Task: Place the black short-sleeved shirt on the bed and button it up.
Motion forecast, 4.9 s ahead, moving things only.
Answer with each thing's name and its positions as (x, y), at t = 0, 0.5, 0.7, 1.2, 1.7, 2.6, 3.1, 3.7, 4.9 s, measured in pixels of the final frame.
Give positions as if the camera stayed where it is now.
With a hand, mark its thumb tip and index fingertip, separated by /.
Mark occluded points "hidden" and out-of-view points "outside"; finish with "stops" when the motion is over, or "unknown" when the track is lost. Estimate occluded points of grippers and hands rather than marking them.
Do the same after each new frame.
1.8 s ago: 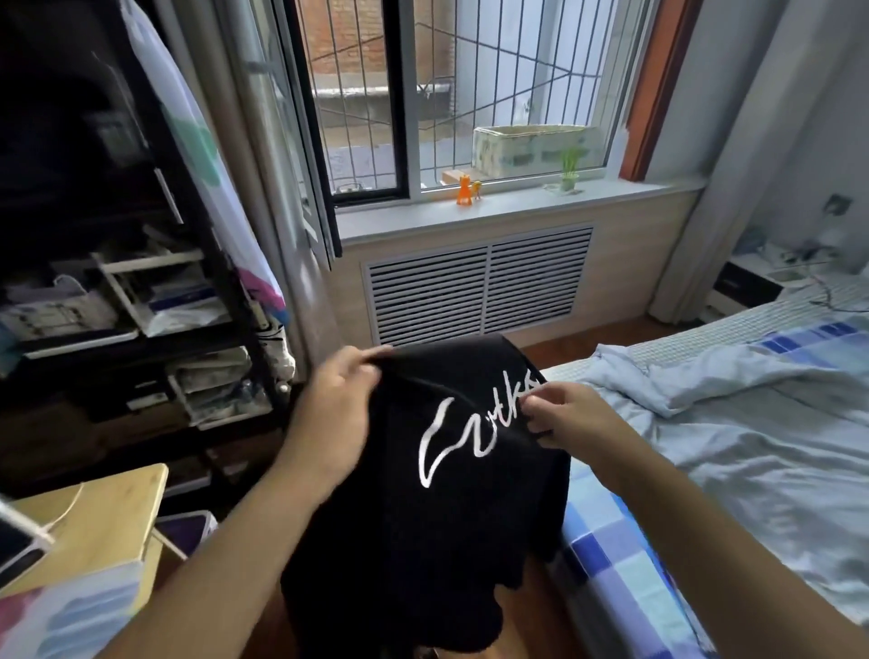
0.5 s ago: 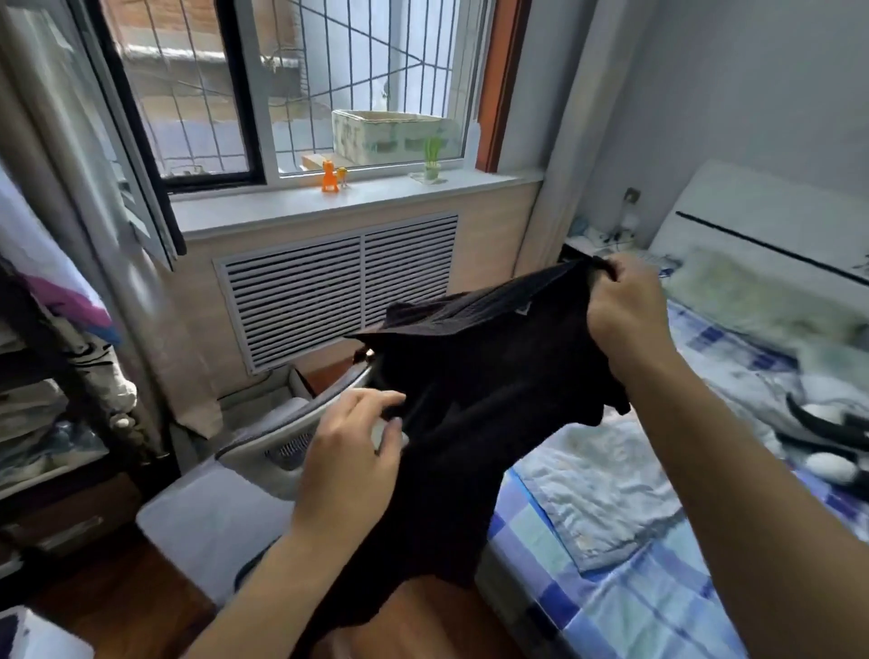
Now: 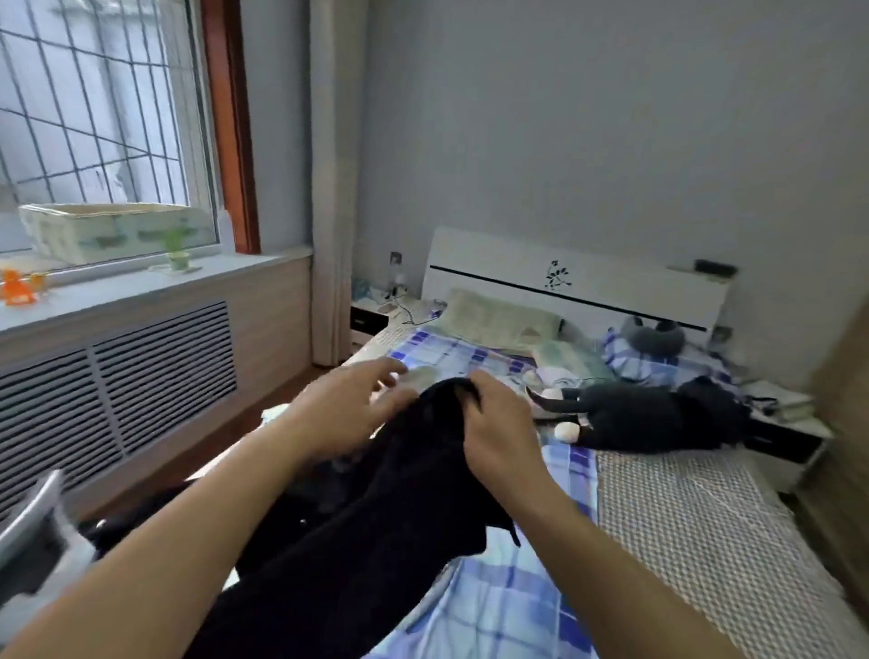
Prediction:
black short-sleeved shirt: (373, 523) outside outside outside (378, 601) outside outside outside (769, 650)
pink clothes hanger: hidden hidden hidden hidden hidden (837, 495) (837, 495) (776, 515) (742, 588)
left hand: (411, 394)/(409, 380) outside outside outside outside/(233, 619) (727, 479)/(715, 484) (685, 531)/(688, 540) (659, 573)/(636, 566) (737, 589)/(736, 588)
right hand: (467, 383)/(453, 402) (435, 588)/(418, 598) (359, 586)/(341, 589) (274, 577)/(256, 581) (522, 410)/(510, 406) outside outside (801, 570)/(806, 557) outside/(774, 624)

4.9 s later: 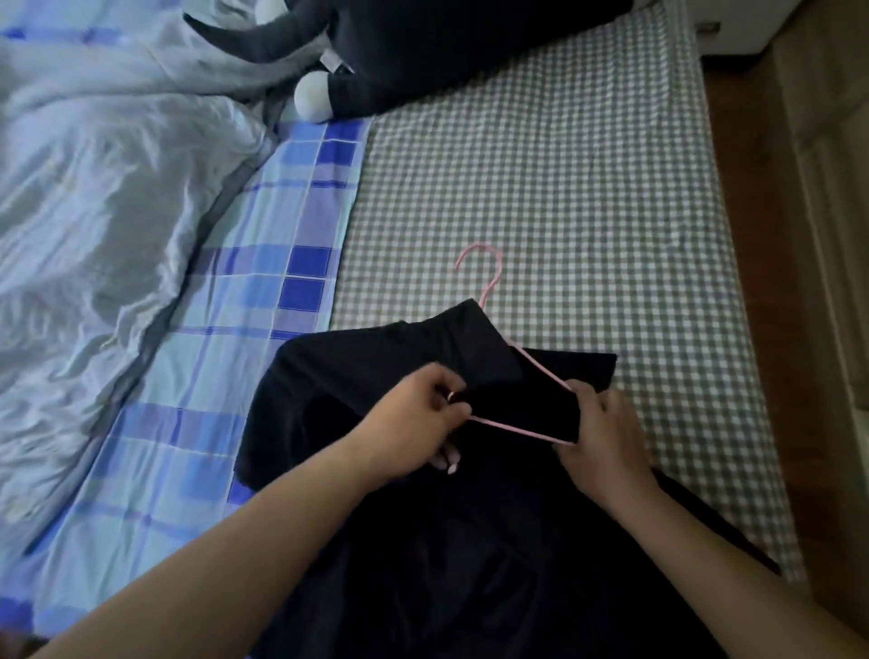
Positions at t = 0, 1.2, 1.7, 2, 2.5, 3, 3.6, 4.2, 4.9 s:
black short-sleeved shirt: (468, 523) (501, 504) (440, 469) (424, 471) (426, 493) (449, 539) (449, 538) outside (425, 631)
pink clothes hanger: (505, 364) (442, 326) stops
left hand: (465, 398)/(463, 397) (383, 329)/(376, 325) (416, 319)/(402, 284) (320, 436)/(282, 403) (261, 538)/(240, 558) outside (412, 585)/(392, 554) outside (426, 561)/(445, 522)
right hand: (556, 443)/(565, 385) (682, 342)/(677, 362) (492, 374)/(517, 345) (476, 485)/(526, 456) (600, 591)/(619, 590) outside/(534, 622) (440, 468)/(456, 427) (469, 616)/(479, 619) (480, 580)/(478, 603)

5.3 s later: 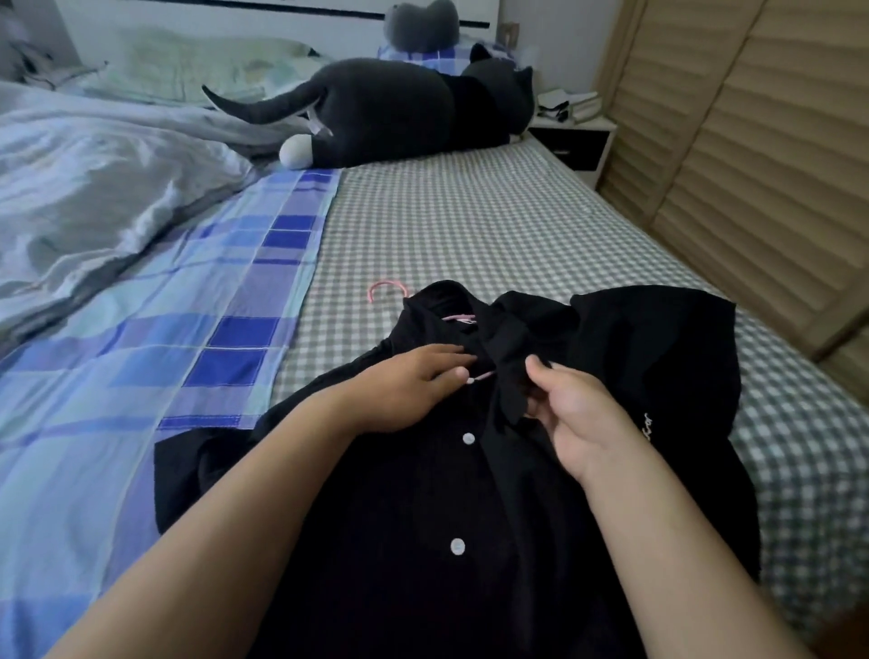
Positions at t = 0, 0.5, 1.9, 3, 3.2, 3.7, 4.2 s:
black short-sleeved shirt: (475, 489) (468, 490) (460, 507) (463, 520) (454, 521) stops
left hand: (469, 375)/(479, 352) (469, 402)/(481, 331) (452, 401)/(451, 393) (459, 415)/(457, 399) (446, 410)/(431, 397) (442, 412)/(443, 405) (440, 406)/(437, 398)
right hand: (524, 362)/(497, 360) (526, 346)/(498, 349) (467, 398)/(456, 386) (456, 410)/(458, 381) (462, 407)/(474, 392) (445, 421)/(461, 399) (438, 411)/(459, 399)

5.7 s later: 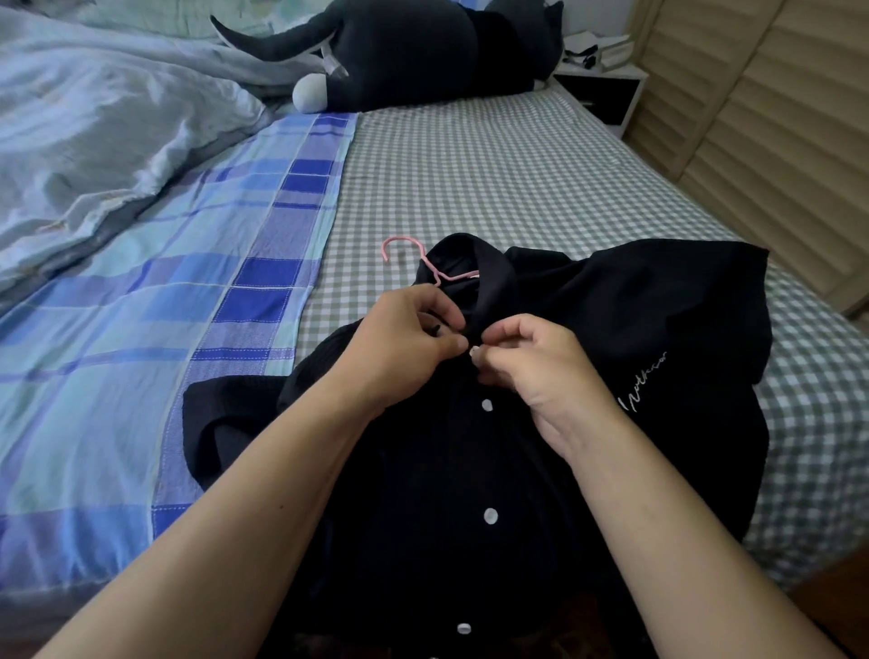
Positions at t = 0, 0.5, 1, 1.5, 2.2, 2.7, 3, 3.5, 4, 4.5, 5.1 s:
black short-sleeved shirt: (482, 455) (481, 444) (480, 448) (481, 447) (485, 452) (484, 452) (483, 449) (481, 450) (483, 444) (490, 425) (511, 467)
left hand: (463, 341)/(459, 330) (455, 311)/(457, 307) (449, 382)/(466, 372) (479, 370)/(477, 362) (483, 371)/(483, 373) (475, 372)/(481, 365) (476, 368)/(482, 363) (473, 359)/(465, 354) (475, 352)/(485, 339) (400, 297)/(418, 279) (474, 357)/(451, 318)
right hand: (471, 358)/(478, 341) (479, 328)/(501, 336) (532, 386)/(516, 359) (504, 357)/(493, 348) (485, 357)/(488, 346) (499, 372)/(492, 358) (481, 365)/(490, 359) (485, 366)/(493, 347) (517, 347)/(511, 331) (441, 222)/(454, 244) (621, 337)/(591, 324)

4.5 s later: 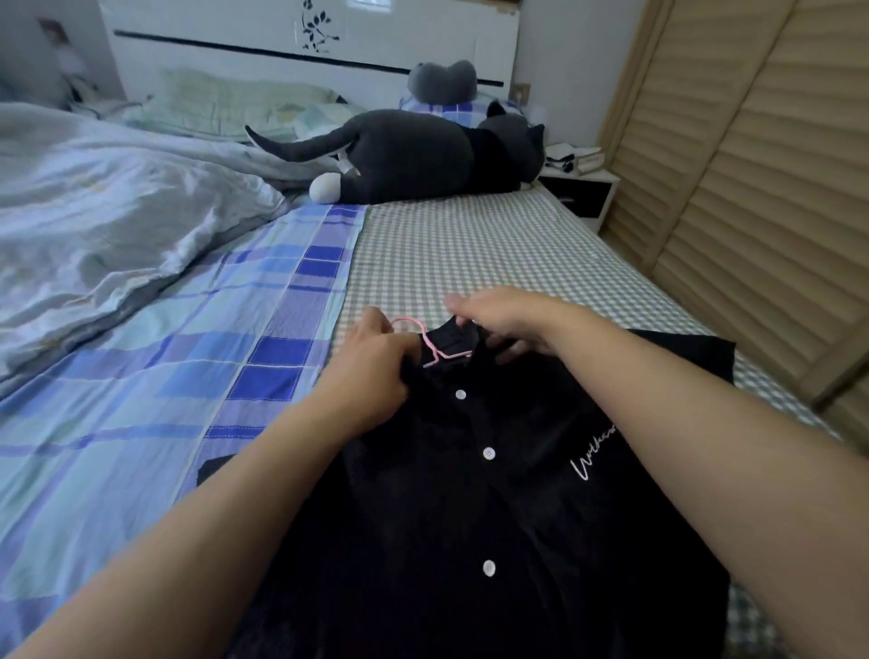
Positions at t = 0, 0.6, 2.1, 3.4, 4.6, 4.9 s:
black short-sleeved shirt: (489, 510) (510, 555) (549, 607) (461, 437) (519, 518) (505, 496)
left hand: (406, 382)/(423, 365) (476, 444)/(455, 407) (470, 431)/(491, 428) (432, 420)/(417, 375) outside (495, 432)/(499, 424)
right hand: (444, 315)/(455, 333) (608, 426)/(580, 412) (659, 368)/(631, 367) (521, 277)/(524, 264) (725, 540)/(721, 508) (545, 437)/(550, 417)

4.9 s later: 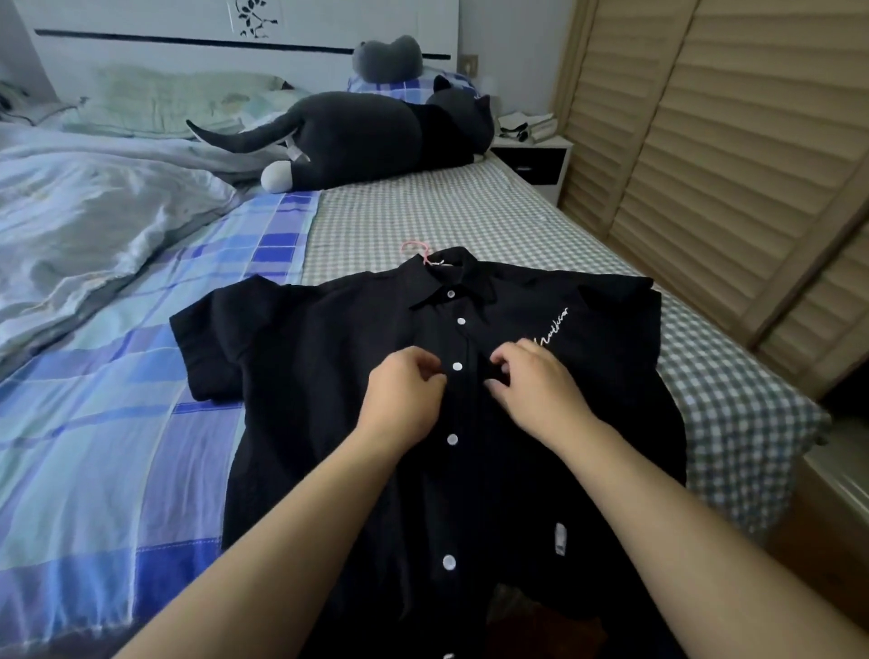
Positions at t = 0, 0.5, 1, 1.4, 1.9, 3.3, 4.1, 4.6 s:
left hand: (440, 379)/(443, 372) (460, 374)/(447, 372) (452, 373)/(447, 371) (452, 373)/(452, 375) (448, 368)/(448, 367) (438, 367)/(450, 354) (459, 443)/(450, 431) (461, 435)/(457, 433)
right hand: (488, 380)/(492, 362) (465, 360)/(464, 358) (453, 361)/(451, 365) (454, 359)/(454, 362) (463, 375)/(455, 371) (468, 360)/(458, 369) (491, 422)/(502, 424) (475, 444)/(500, 445)

